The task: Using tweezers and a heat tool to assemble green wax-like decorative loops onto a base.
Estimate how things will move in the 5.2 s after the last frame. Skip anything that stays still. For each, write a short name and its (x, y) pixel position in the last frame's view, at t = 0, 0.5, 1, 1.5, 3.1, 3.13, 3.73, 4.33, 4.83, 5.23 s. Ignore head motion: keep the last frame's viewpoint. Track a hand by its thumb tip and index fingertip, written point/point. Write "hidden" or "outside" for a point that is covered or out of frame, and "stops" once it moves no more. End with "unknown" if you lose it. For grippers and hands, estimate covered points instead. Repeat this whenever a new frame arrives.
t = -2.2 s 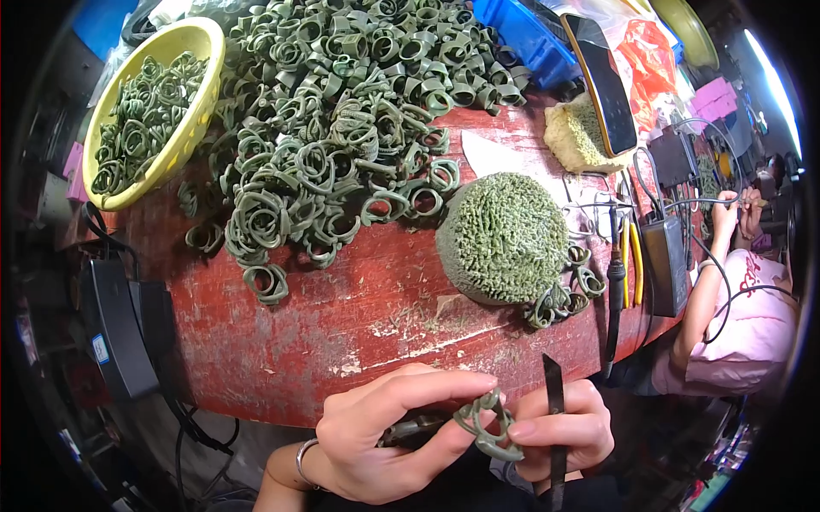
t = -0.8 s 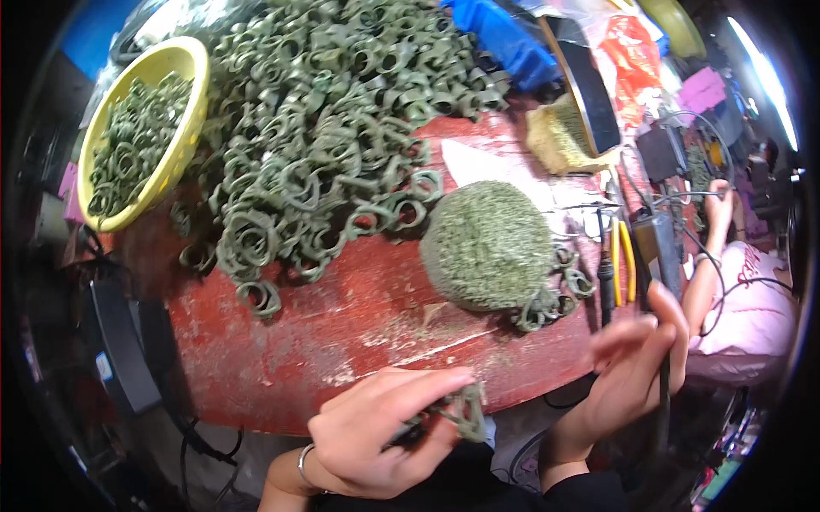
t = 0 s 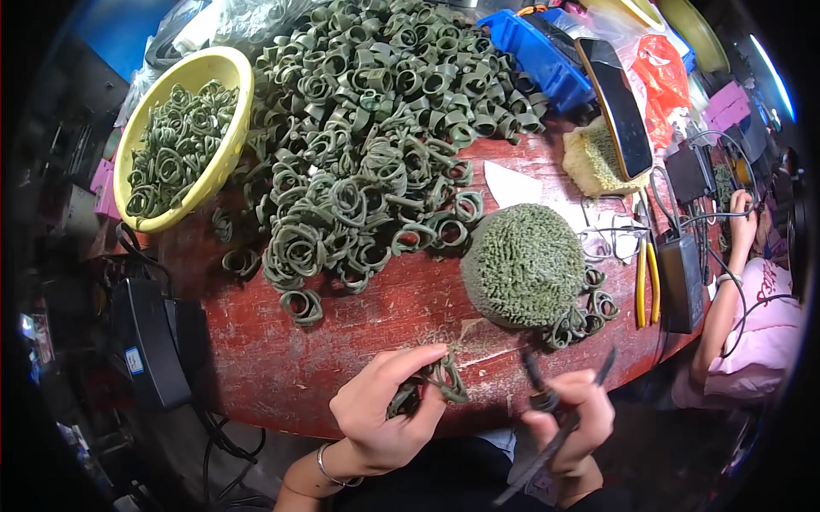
flat black carving blade: (560, 438) (527, 442) (527, 441) (536, 438) (528, 442) (528, 442) (592, 412) (647, 336) (580, 482) (585, 474)
black soldering iron: (545, 399) (503, 413) (502, 413) (512, 409) (504, 412) (503, 412) (595, 363) (629, 280) stops
green wax ring: (446, 378) (445, 373) (442, 374) (443, 373) (443, 377) (442, 377) (435, 379) (465, 424) (459, 445) (468, 441)
bunch of green wax rings: (402, 401) (404, 399) (405, 402) (404, 401) (402, 402) (401, 402) (393, 401) (401, 438) (395, 452) (405, 446)
left hand: (434, 373)/(434, 345) (425, 375)/(431, 342) (422, 375)/(431, 343) (422, 376)/(431, 341) (425, 378)/(429, 343) (424, 378)/(428, 343) (419, 370)/(422, 343) (447, 405)/(448, 383) (455, 428)/(458, 398) (457, 429)/(460, 395)
right hand: (523, 410)/(560, 379) (476, 427)/(516, 406) (475, 427)/(515, 407) (485, 425)/(526, 404) (477, 430)/(518, 408) (476, 430)/(517, 408) (567, 374)/(596, 359) (655, 292)/(659, 285) (565, 503)/(549, 432) (519, 475)/(523, 451)

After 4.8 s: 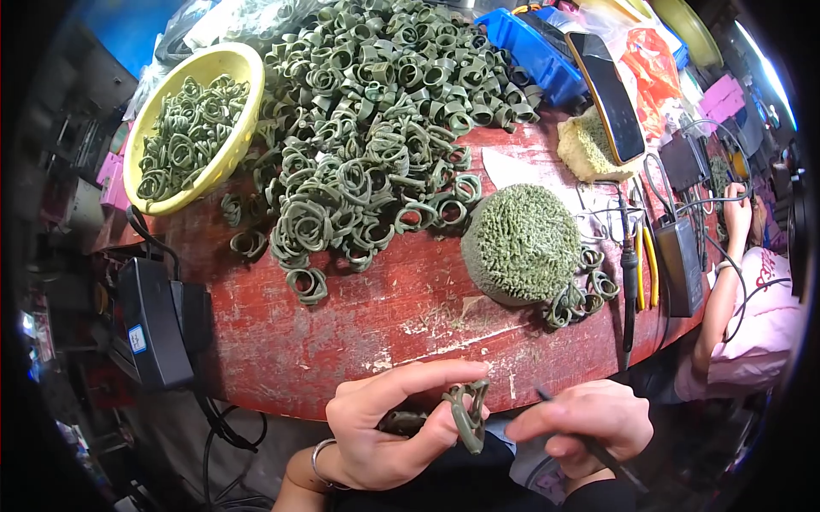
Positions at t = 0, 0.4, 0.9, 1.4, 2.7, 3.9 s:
flat black carving blade: (592, 445) (596, 441) (591, 426) (547, 426) (482, 369) (561, 410)
green wax ring: (466, 415) (475, 412) (471, 406) (458, 394) (423, 381) (444, 392)
bunch of green wax rings: (401, 422) (412, 417) (411, 408) (403, 391) (347, 402) (379, 409)
left hand: (462, 396)/(465, 367) (464, 399)/(467, 364) (460, 390)/(470, 361) (459, 390)/(485, 365) (411, 415)/(403, 373) (443, 425)/(442, 402)
right hand: (579, 468)/(557, 395) (529, 443)/(531, 419) (537, 423)/(539, 399) (488, 424)/(501, 400) (446, 360)/(439, 377) (535, 418)/(517, 366)

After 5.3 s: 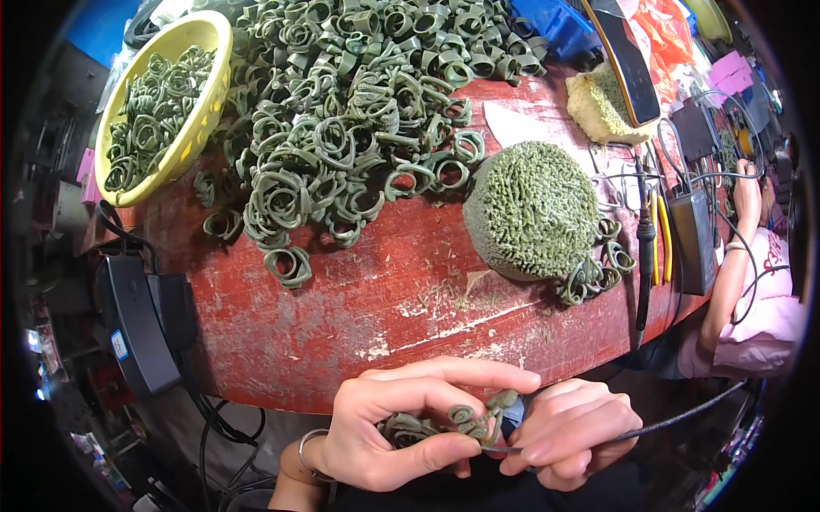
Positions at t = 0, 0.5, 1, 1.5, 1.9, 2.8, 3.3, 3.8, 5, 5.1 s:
flat black carving blade: (621, 436) (634, 411) (624, 428) (611, 455) (611, 461) (607, 475) (622, 453) (615, 450) (602, 443) (605, 445)
green wax ring: (482, 417) (490, 419) (490, 427) (488, 442) (493, 445) (492, 434) (498, 423) (496, 419) (482, 414) (483, 413)
bunch of green wax rings: (410, 429) (420, 427) (422, 430) (423, 439) (429, 443) (425, 436) (429, 428) (427, 429) (418, 428) (419, 427)
left hand: (486, 436)/(480, 421) (485, 437)/(482, 428) (476, 438)/(486, 433) (473, 457)/(498, 443) (481, 459)/(501, 450) (490, 453)/(504, 442) (496, 436)/(495, 428) (499, 431)/(494, 424) (490, 436)/(486, 423) (487, 435)/(486, 421)
right hand: (576, 474)/(554, 435) (585, 449)/(567, 408) (569, 448)/(550, 414) (532, 448)/(545, 444) (544, 453)/(546, 448) (531, 483)/(546, 478) (568, 478)/(552, 450) (574, 457)/(567, 428) (564, 453)/(552, 421) (566, 452)/(552, 421)

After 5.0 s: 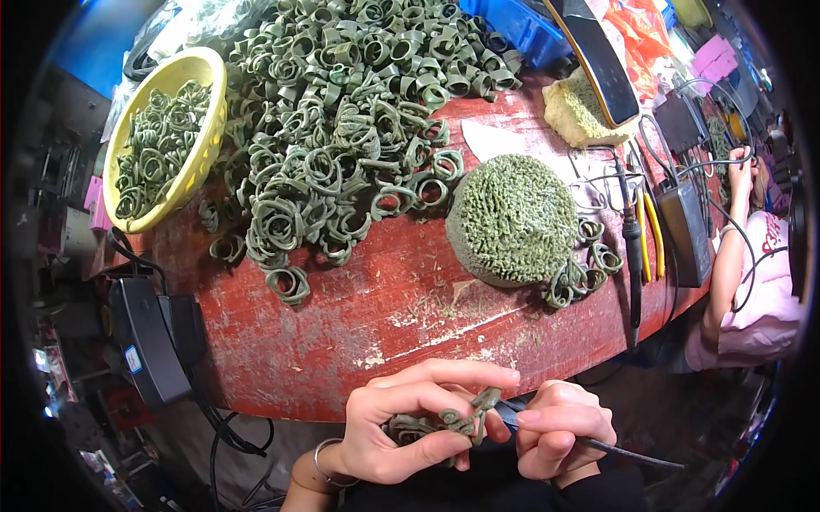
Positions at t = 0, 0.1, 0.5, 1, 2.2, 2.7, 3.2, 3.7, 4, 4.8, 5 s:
flat black carving blade: (589, 442) (592, 444) (578, 466) (594, 401) (396, 302) (417, 336) (466, 399) (587, 446) (587, 437) (607, 384) (604, 379)
green wax ring: (470, 415) (471, 414) (467, 424) (431, 389) hidden hidden hidden hidden hidden hidden hidden
green wax ring: (393, 201) (393, 201) (393, 201) (393, 201) hidden (395, 269) (408, 369) (430, 434) (432, 424) (453, 422) (450, 431)
bunch of green wax rings: (410, 428) (410, 426) (406, 426) (378, 398) (310, 364) (329, 362) (361, 381) (366, 417) (370, 415) (401, 402) (400, 402)
left hand: (476, 435)/(476, 423) (473, 434)/(475, 422) (459, 441)/(472, 435) (415, 404)/(443, 358) (288, 330)/(320, 324) (287, 322)/(325, 350) (405, 377)/(430, 336) (444, 413)/(443, 374) (447, 410)/(445, 378) (475, 413)/(462, 387) (469, 423)/(455, 398)
right hand: (550, 452)/(540, 421) (551, 450)/(540, 421) (528, 463)/(542, 430) (545, 361)/(538, 337) (386, 235)/(410, 234) (398, 284)/(416, 271) (456, 381)/(430, 368) (541, 458)/(534, 392) (547, 459)/(524, 405) (569, 403)/(532, 390) (563, 405)/(536, 399)

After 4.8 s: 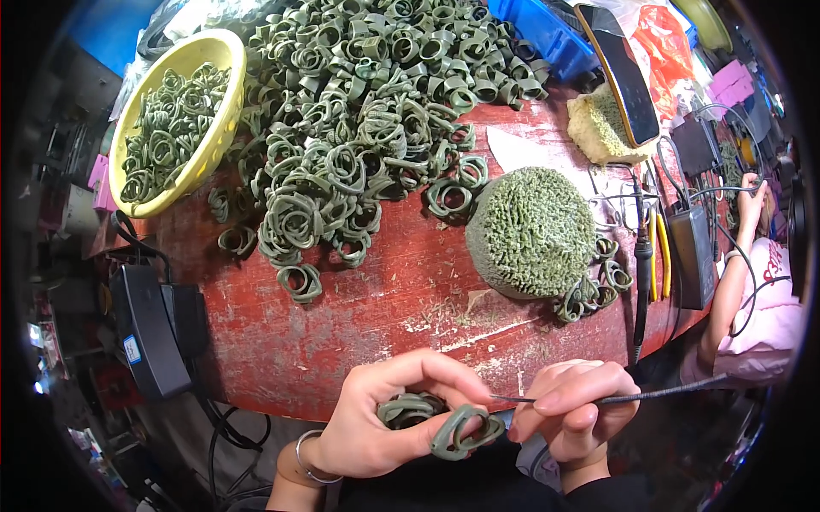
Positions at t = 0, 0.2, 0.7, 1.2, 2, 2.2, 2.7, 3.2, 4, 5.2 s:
flat black carving blade: (612, 399) (609, 394) (617, 411) (601, 416) (615, 426) (616, 433) (620, 430) (623, 427) (623, 424) (624, 438)
green wax ring: (466, 433) (463, 441) (477, 438) (466, 431) (485, 440) (489, 441) (495, 441) (502, 435) (500, 442) (506, 441)
bunch of green wax rings: (410, 410) (410, 409) (423, 409) (415, 405) (432, 409) (437, 410) (446, 409) (453, 407) (456, 411) (462, 413)
left hand: (484, 422)/(470, 395) (478, 432)/(464, 407) (474, 436)/(481, 422) (472, 436)/(481, 420) (484, 453)/(486, 432) (484, 453)/(485, 433) (487, 453)/(489, 439) (496, 438)/(499, 435) (492, 443)/(497, 439) (488, 443)/(508, 440)
right hand: (576, 416)/(540, 402) (569, 418)/(544, 411) (575, 456)/(546, 437) (570, 454)/(555, 429) (604, 450)/(572, 440) (584, 466)/(559, 449) (616, 450)/(574, 441) (612, 449)/(572, 440) (600, 448)/(571, 439) (595, 470)/(574, 444)

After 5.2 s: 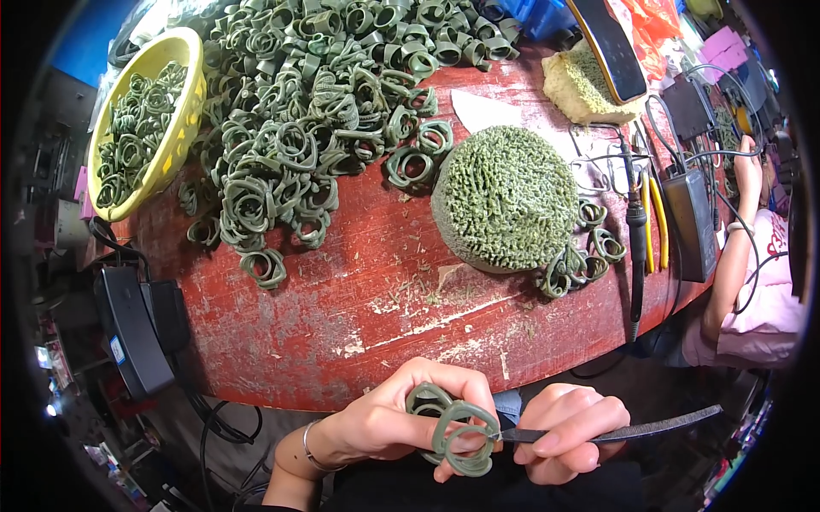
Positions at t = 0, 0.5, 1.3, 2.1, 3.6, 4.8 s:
flat black carving blade: (611, 435) (607, 452) (605, 472) (621, 429) (579, 408) (620, 405)
green wax ring: (466, 438) (469, 437) (480, 439) (489, 438) (532, 402) (501, 390)
bunch of green wax rings: (427, 402) (428, 401) (430, 406) (429, 412) (408, 416) (395, 418)
left hand: (453, 437)/(483, 431) (465, 439)/(481, 431) (478, 439)/(478, 428) (487, 432)/(488, 416) (484, 410)/(486, 385) (470, 406)/(467, 384)
right hand: (577, 472)/(554, 439) (548, 483)/(545, 449) (555, 494)/(535, 460) (602, 443)/(577, 420) (543, 428)/(562, 387) (608, 442)/(587, 391)

